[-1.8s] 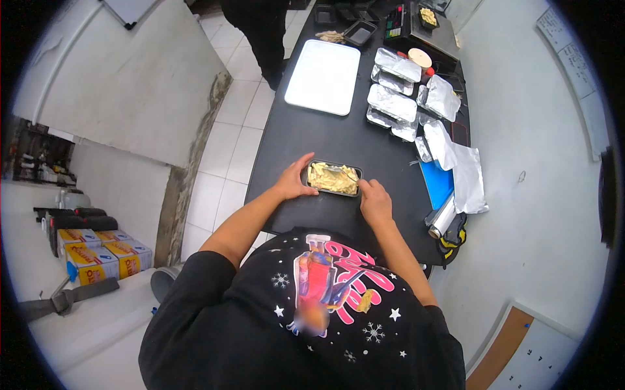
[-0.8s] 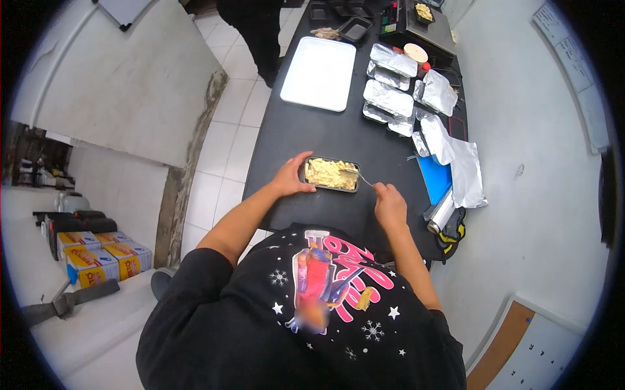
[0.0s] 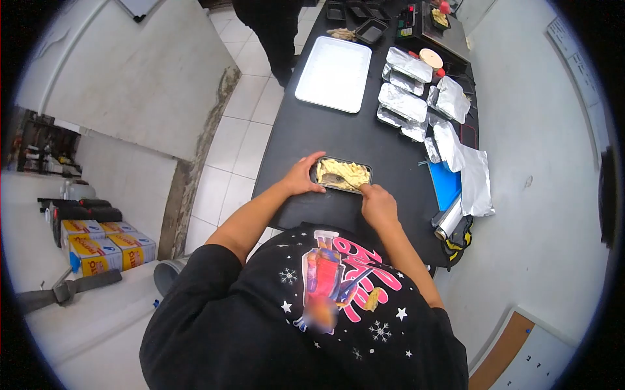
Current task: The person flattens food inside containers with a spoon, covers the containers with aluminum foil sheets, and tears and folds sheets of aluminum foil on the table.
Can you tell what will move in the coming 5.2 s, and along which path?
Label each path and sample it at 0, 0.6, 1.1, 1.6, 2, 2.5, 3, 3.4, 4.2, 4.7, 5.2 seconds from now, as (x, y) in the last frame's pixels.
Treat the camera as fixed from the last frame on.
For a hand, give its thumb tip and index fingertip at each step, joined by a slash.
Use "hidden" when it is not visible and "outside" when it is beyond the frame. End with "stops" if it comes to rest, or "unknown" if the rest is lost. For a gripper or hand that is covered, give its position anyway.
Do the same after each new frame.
metal spoon: (348, 182) (345, 177) (344, 179) (370, 182) (374, 174) (363, 170) (365, 172) (372, 188) (369, 190) (365, 190) (374, 171)
right hand: (366, 195)/(363, 192) (358, 184)/(359, 183) (358, 185)/(359, 185) (389, 191)/(386, 189) (389, 189)/(388, 186) (375, 186)/(373, 183) (378, 186)/(376, 181) (389, 205)/(387, 200) (382, 204)/(379, 198) (380, 203)/(378, 199) (386, 193)/(384, 188)

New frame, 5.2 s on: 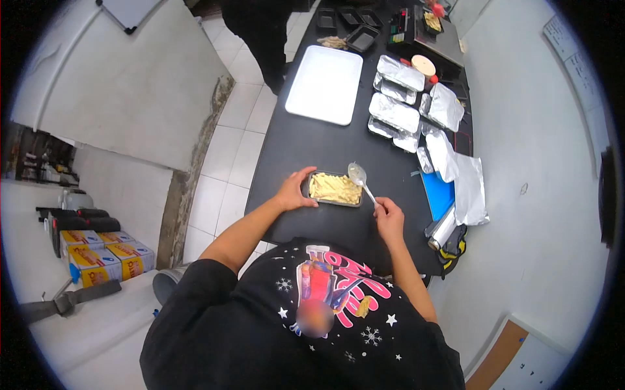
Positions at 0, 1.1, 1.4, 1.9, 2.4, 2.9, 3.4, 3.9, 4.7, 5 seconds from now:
black food container with pasta: (335, 189) (342, 190) (344, 192) (346, 201) (346, 201) hidden hidden hidden (341, 189) (340, 190)
metal spoon: (364, 185) (343, 115) stops
aluminum foil sheet: (470, 190) (476, 188) (475, 188) (428, 277) (372, 170) (339, 187) stops
left hand: (315, 206)/(314, 167) (315, 207)/(319, 168) (317, 209)/(319, 169) (375, 240)/(396, 182) (339, 162)/(326, 126) (309, 182)/(293, 155) (341, 204)/(346, 179) (340, 207)/(341, 179) (334, 207)/(342, 174) (330, 203)/(344, 172)
right hand: (377, 206)/(375, 201) (446, 210)/(465, 199) (467, 209)/(468, 209) (447, 281)/(441, 271) (435, 172)/(432, 155) (380, 191)/(379, 194) (381, 193)/(380, 194) (348, 199)/(349, 180) (343, 209)/(348, 176) (348, 208)/(350, 174)

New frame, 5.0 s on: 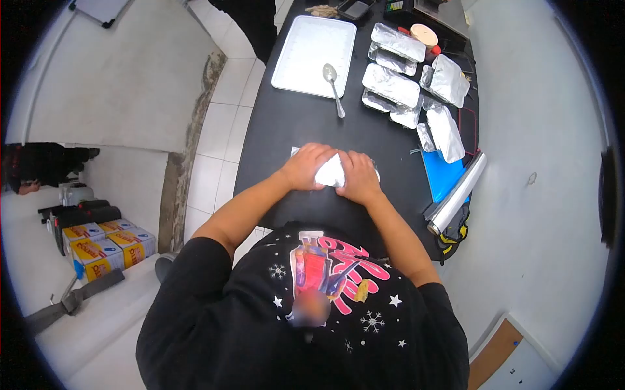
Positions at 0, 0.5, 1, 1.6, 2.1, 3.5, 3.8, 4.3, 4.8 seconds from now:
black food container with pasta: (332, 171) (333, 168) (347, 160) (465, 113) (545, 97) (587, 156) (526, 108) (531, 146) (461, 174)
aluminum foil sheet: (332, 171) (333, 167) (347, 159) (441, 100) (485, 68) (517, 89) (497, 84) (505, 102) (460, 129)
left hand: (321, 183)/(336, 151) (319, 179)/(326, 150) (332, 177)/(331, 138) (413, 141)/(410, 51) (472, 114)/(430, 28) (537, 154)/outside (496, 154)/outside (513, 164)/outside (431, 114)/(438, 69)
right hand: (341, 189)/(343, 153) (348, 183)/(351, 152) (356, 182)/(370, 144) (440, 156)/(494, 77) (553, 144)/(521, 55) (567, 133)/(552, 88) (550, 124)/(536, 91) (540, 127)/(529, 89) (516, 117)/(491, 85)

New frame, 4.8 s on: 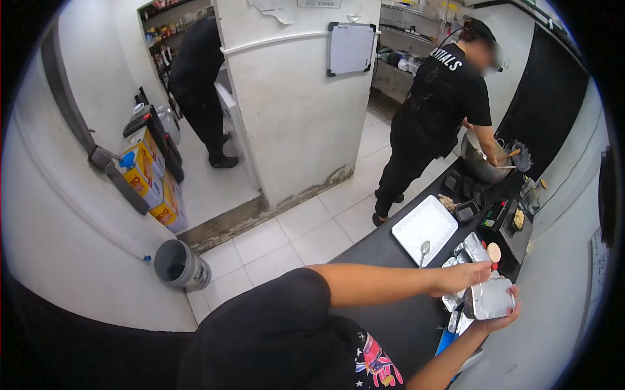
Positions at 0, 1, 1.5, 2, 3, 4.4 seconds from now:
black food container with pasta: (490, 298) (449, 287) (450, 286) (439, 275) (392, 249) (423, 272)
aluminum foil sheet: (490, 298) (449, 287) (450, 286) (439, 275) (392, 249) (423, 272)
left hand: (488, 279)/(495, 268) (439, 273)/(447, 271) (438, 271)/(449, 263) (422, 262)/(433, 256) (376, 243)/(385, 233) (411, 258)/(421, 253)
right hand: (519, 302)/(513, 284) (482, 292)/(471, 272) (458, 284)/(457, 270) (444, 271)/(437, 258) (396, 253)/(385, 245) (430, 277)/(419, 263)

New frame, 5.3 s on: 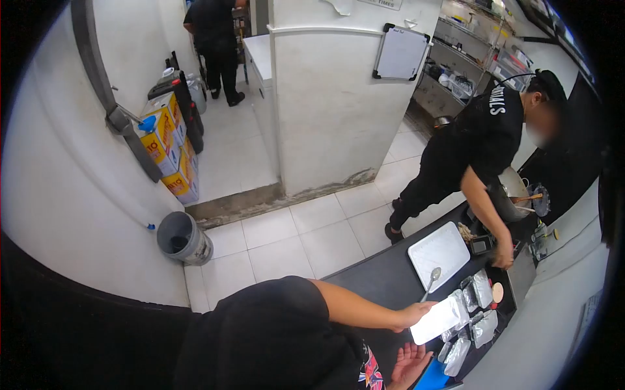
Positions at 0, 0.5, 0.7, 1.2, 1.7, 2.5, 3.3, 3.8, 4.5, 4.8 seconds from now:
black food container with pasta: (436, 321) (421, 323) (416, 330) (450, 328) (465, 313) stops
aluminum foil sheet: (436, 321) (421, 323) (416, 330) (450, 328) (465, 313) stops
aluminum foil roll: outside outside outside outside outside outside outside (419, 331) (390, 289) (382, 277)
left hand: (431, 306)/(441, 306) (412, 311)/(418, 307) (408, 317)/(414, 313) (444, 317)/(446, 316) (460, 305)/(460, 306) (458, 296)/(460, 284) (393, 311)/(394, 308) (406, 338)/(410, 342) (377, 306)/(377, 279) (375, 297)/(374, 278)
right hand: (431, 353)/(421, 343) (409, 345)/(411, 337) (404, 350)/(407, 341) (438, 344)/(442, 337) (457, 328)/(459, 323) (447, 381)/(452, 381) outside (434, 340)/(438, 327) (392, 299)/(420, 296) (391, 294)/(417, 293)

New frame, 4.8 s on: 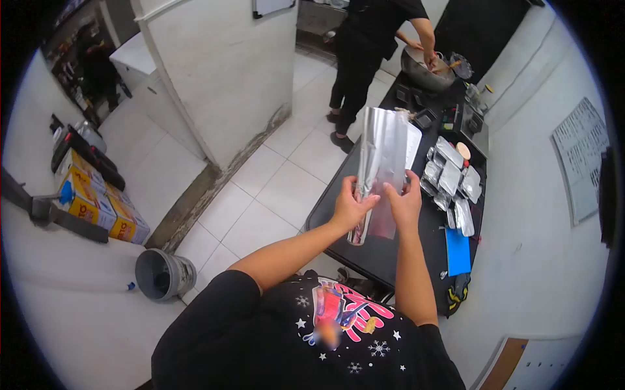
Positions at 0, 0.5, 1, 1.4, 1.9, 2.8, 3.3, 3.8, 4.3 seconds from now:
aluminum foil roll: (369, 175) (353, 195) (364, 220) (380, 235) (394, 219) (395, 206) (392, 210) (390, 209) (385, 204)
left hand: (374, 197)/(361, 181) (361, 191)/(364, 190) (377, 219)/(366, 209) (388, 244)/(391, 221) (391, 227)/(402, 216) (335, 252)/(359, 247) (340, 249)/(355, 250) (342, 251)/(354, 251) (342, 239)/(342, 234)
right hand: (387, 185)/(407, 173) (395, 168)/(400, 177) (443, 216)/(442, 225) (418, 297)/(415, 297) (380, 293)/(374, 294) (377, 290)/(371, 289) (381, 312)/(397, 300) (411, 269)/(408, 264) (410, 256)/(408, 258)

